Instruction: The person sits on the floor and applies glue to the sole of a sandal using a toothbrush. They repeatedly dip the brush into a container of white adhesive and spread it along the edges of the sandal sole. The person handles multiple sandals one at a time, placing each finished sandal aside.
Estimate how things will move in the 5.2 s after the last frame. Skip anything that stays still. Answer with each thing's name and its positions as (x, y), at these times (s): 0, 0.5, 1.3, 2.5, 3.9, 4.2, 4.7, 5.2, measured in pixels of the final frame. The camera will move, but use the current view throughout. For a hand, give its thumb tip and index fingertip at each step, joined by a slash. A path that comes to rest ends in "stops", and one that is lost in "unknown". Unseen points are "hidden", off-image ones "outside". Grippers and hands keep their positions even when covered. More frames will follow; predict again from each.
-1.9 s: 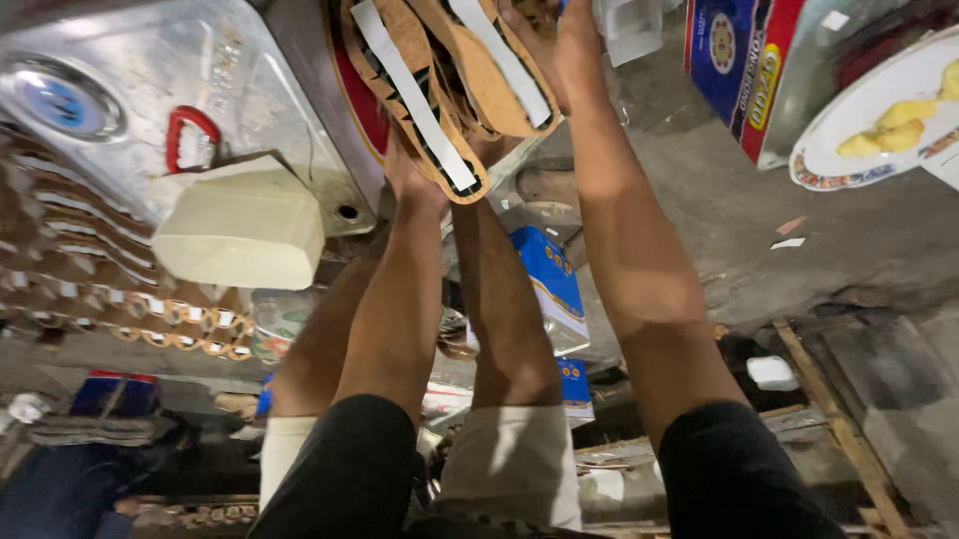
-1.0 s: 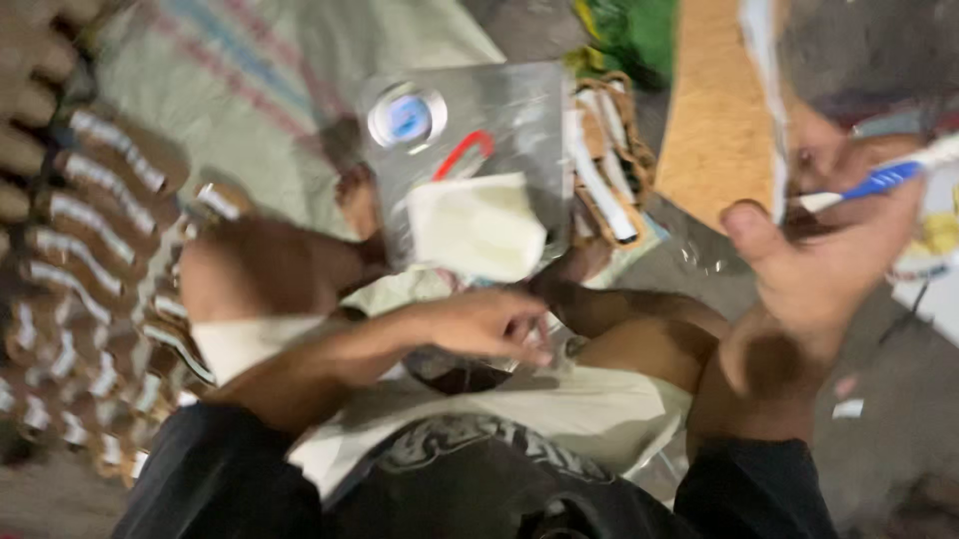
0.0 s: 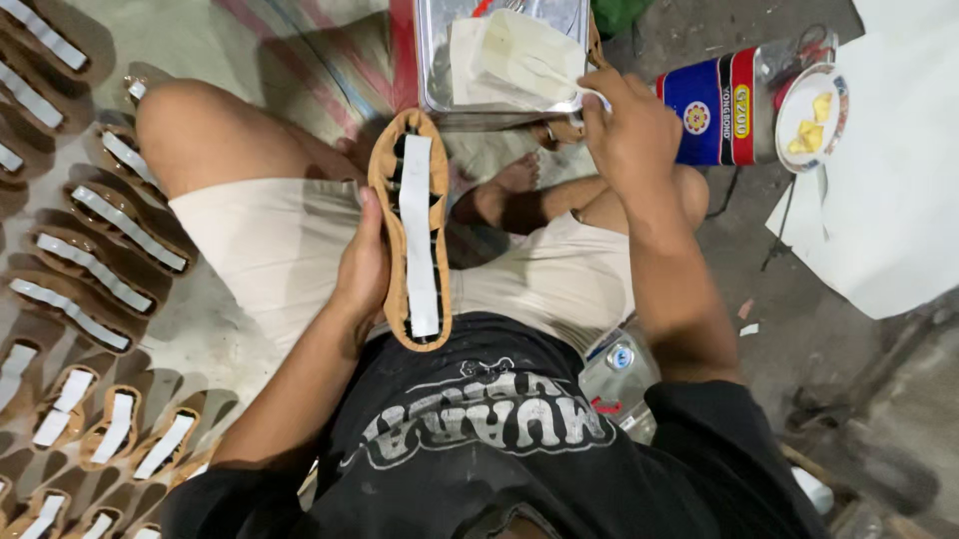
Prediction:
white and blue toothbrush: (577, 87) (585, 117) (548, 229) (578, 197) (525, 227) (526, 219) (517, 248) (549, 50)
cork wedge sandal sole with white strip: (415, 232) (413, 230) (479, 278) (457, 254) (468, 280) (461, 275) (438, 244) (419, 208)
left hand: (368, 195)/(430, 200) (361, 187)/(431, 188) (435, 230)/(465, 194) (408, 217)/(440, 187) (429, 253)/(446, 203) (413, 254)/(440, 208) (385, 224)/(416, 189) (383, 210)/(408, 185)
right hand: (590, 104)/(588, 88) (602, 125)/(602, 111) (532, 218)/(537, 211) (566, 187)/(570, 171) (519, 228)/(525, 215) (519, 231)/(524, 218) (519, 245)/(517, 228) (553, 57)/(548, 47)

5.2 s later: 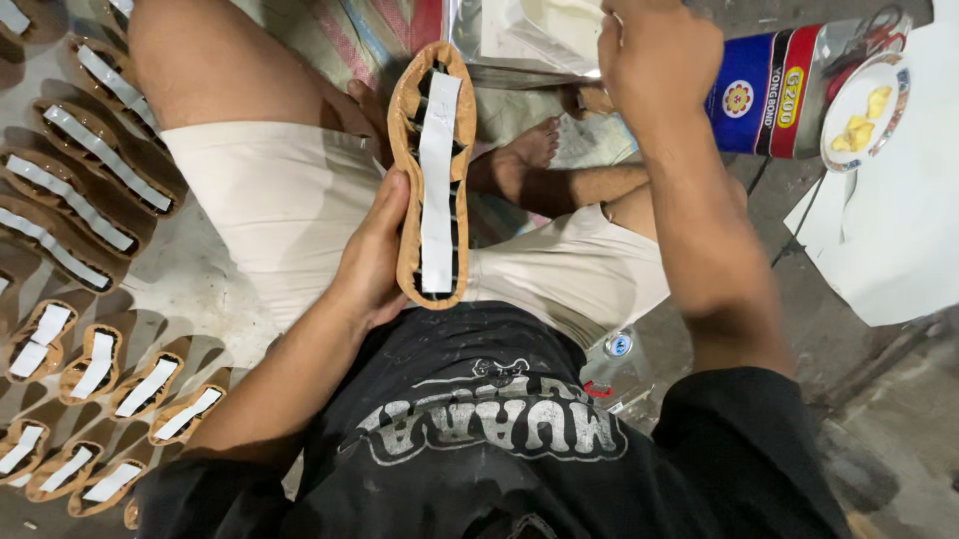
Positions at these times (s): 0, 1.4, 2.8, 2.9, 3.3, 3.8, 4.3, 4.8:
white and blue toothbrush: (614, 18) (559, 232) (632, 46) (610, 22) (655, 133) (583, 226) (554, 242) (540, 270)
cork wedge sandal sole with white strip: (435, 177) (481, 203) (435, 155) (433, 145) (436, 138) (487, 163) (459, 177) (452, 182)
left hand: (394, 174)/(426, 147) (448, 225)/(449, 151) (396, 173)/(436, 163) (393, 172)/(434, 153) (396, 162)/(433, 131) (455, 197)/(460, 136) (425, 197)/(435, 140) (418, 192)/(451, 157)
right hand: (617, 27)/(614, 14) (537, 233)/(548, 220) (622, 52)/(625, 42) (617, 30)/(618, 18) (649, 134)/(655, 123) (548, 221)/(557, 207) (537, 246)/(547, 234) (534, 263)/(543, 252)

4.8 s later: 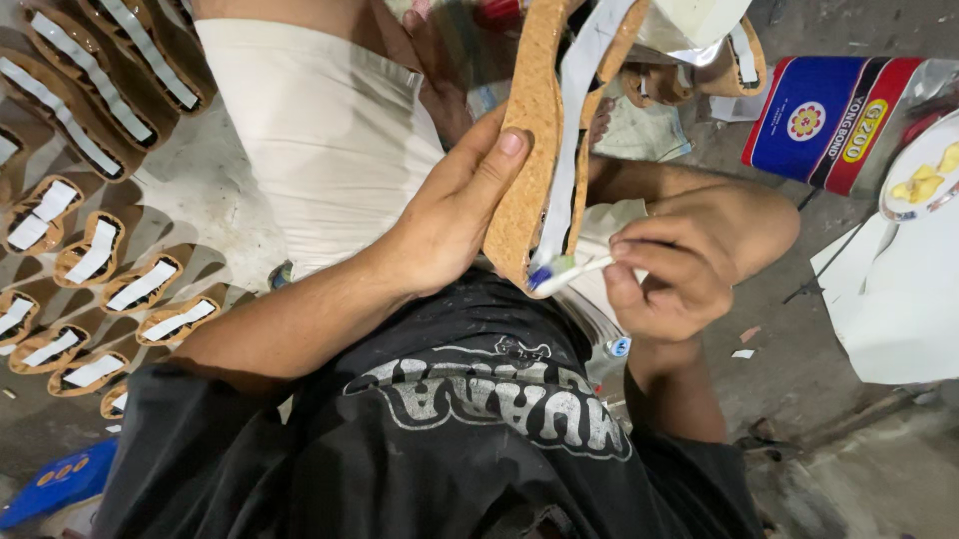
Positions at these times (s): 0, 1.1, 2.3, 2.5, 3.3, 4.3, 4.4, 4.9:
white and blue toothbrush: (614, 259) (822, 12) (711, 181) (690, 181) (680, 195) (770, 129) (715, 161) (679, 179)
cork wedge sandal sole with white strip: (551, 135) (492, 60) (574, 177) (574, 180) (568, 207) (526, 169) (544, 180) (558, 186)
left hand: (516, 136)/(554, 105) (479, 146)/(463, 10) (533, 197)/(546, 92) (533, 193)/(548, 90) (512, 166)/(561, 105) (498, 88)/(512, 47) (522, 97)/(536, 44) (531, 115)/(533, 38)
right hand: (609, 250)/(625, 241) (815, 15)/(827, 0) (679, 179)/(708, 164) (672, 184)/(701, 167) (668, 194)/(687, 182) (757, 130)/(768, 111) (707, 155)/(719, 133) (652, 160)/(671, 147)

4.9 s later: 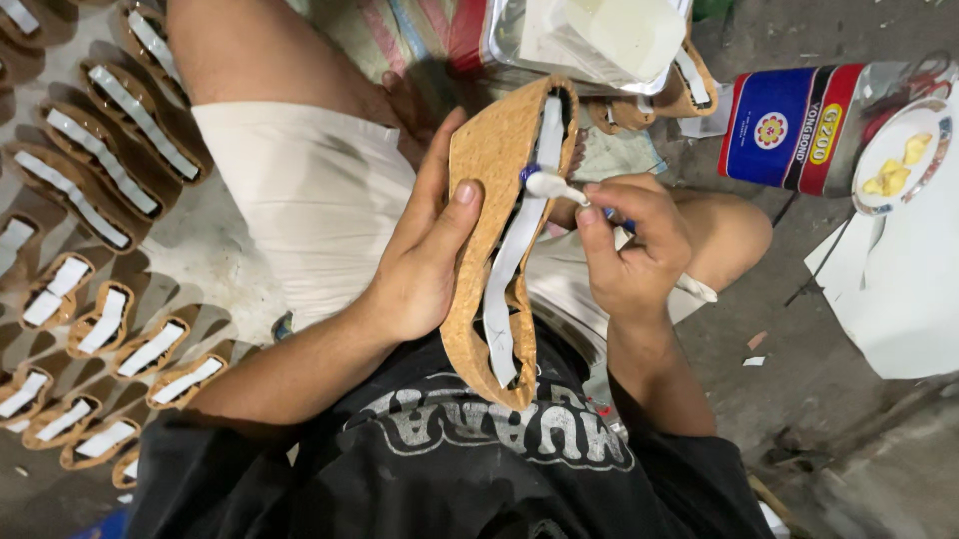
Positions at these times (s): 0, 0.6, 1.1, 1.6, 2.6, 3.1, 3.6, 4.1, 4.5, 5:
white and blue toothbrush: (611, 217) (546, 262) (550, 273) (547, 284) (693, 34) (596, 237) (532, 251) (526, 272) (527, 282) (554, 283)
cork wedge sandal sole with white strip: (505, 240) (487, 209) (473, 200) (469, 201) (464, 153) (479, 145) (490, 160) (495, 163) (494, 166) (482, 171)
left hand: (467, 187)/(463, 120) (440, 181)/(419, 117) (442, 183)/(398, 118) (440, 179)/(394, 115) (405, 149)/(468, 151) (402, 155)/(440, 100) (419, 185)/(449, 124) (421, 168)/(460, 121) (418, 154)/(464, 114) (401, 149)/(458, 113)
right hand: (586, 204)/(598, 192) (537, 262)/(545, 251) (545, 267)/(547, 258) (541, 277)/(547, 266) (701, 35)/(696, 22) (587, 230)/(591, 214) (526, 247)/(530, 235) (526, 267)/(531, 255) (529, 276)/(532, 260) (545, 278)/(549, 265)

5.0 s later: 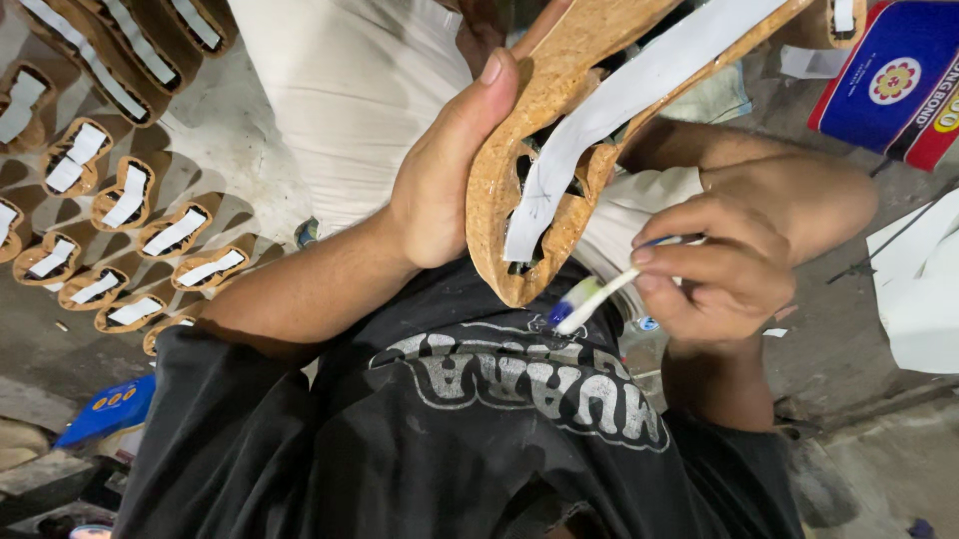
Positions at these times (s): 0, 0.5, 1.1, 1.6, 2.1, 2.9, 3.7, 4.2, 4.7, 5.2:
white and blue toothbrush: (637, 269) (682, 179) outside (791, 241) (712, 250) (789, 227) outside (855, 113) (916, 58) outside
cork wedge sandal sole with white strip: (592, 112) (595, 122) (576, 80) (570, 54) (636, 76) outside outside hidden hidden hidden
left hand: (495, 64)/(575, 17) (496, 72)/(568, 16) (505, 52)/(611, 89) (501, 53)/(614, 73) (529, 28)/(642, 77) (522, 63)/outside outside unknown
right hand: (626, 261)/(636, 246) (665, 194)/(683, 182) (857, 294)/(875, 247) (657, 243)/(720, 235) (693, 240)/(731, 241) (610, 253)/(729, 183) outside (950, 38)/(905, 53) outside (936, 18)/(955, 42)

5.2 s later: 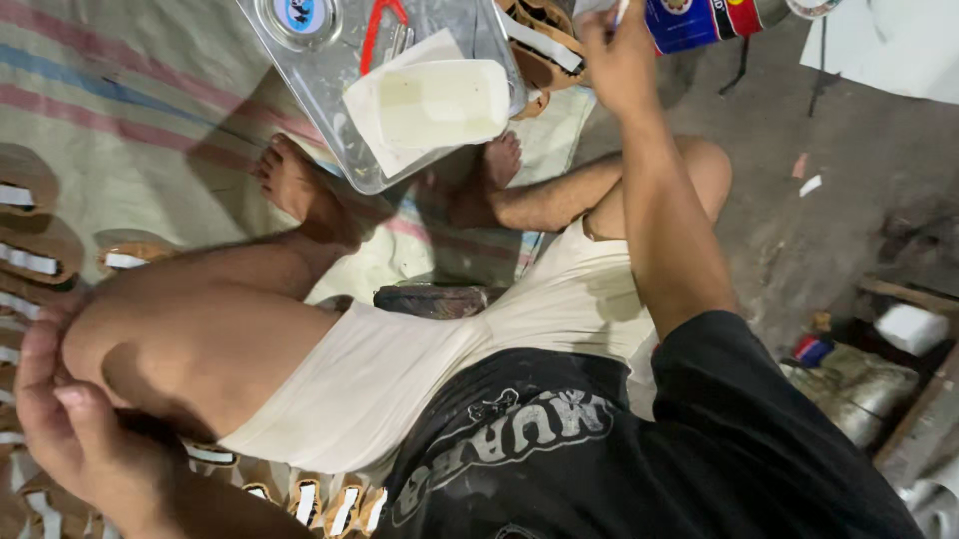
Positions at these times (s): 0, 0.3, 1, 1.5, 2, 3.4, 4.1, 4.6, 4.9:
white and blue toothbrush: (619, 15) (620, 4) outside (693, 167) (526, 89) (560, 296) (590, 351) (593, 251) (594, 191)
cork wedge sandal sole with white strip: (539, 36) (539, 36) outside (590, 377) (492, 368) (537, 410) (508, 382) (467, 350) (470, 360)
left hand: (80, 392)/(54, 324) (139, 381)/(68, 376) (122, 397)/(79, 394) (521, 303)/(589, 301) (428, 351)/(490, 317) (476, 386)/(506, 326) (439, 369)/(478, 314) (423, 356)/(465, 308) (426, 366)/(455, 320)
right hand: (582, 28)/(609, 17) (581, 17)/(611, 6) outside (647, 227)/(677, 190) (537, 116)/(525, 107) (553, 303)/(553, 299) (592, 331)/(581, 325) (522, 113)/(509, 106) (587, 197)/(580, 184)

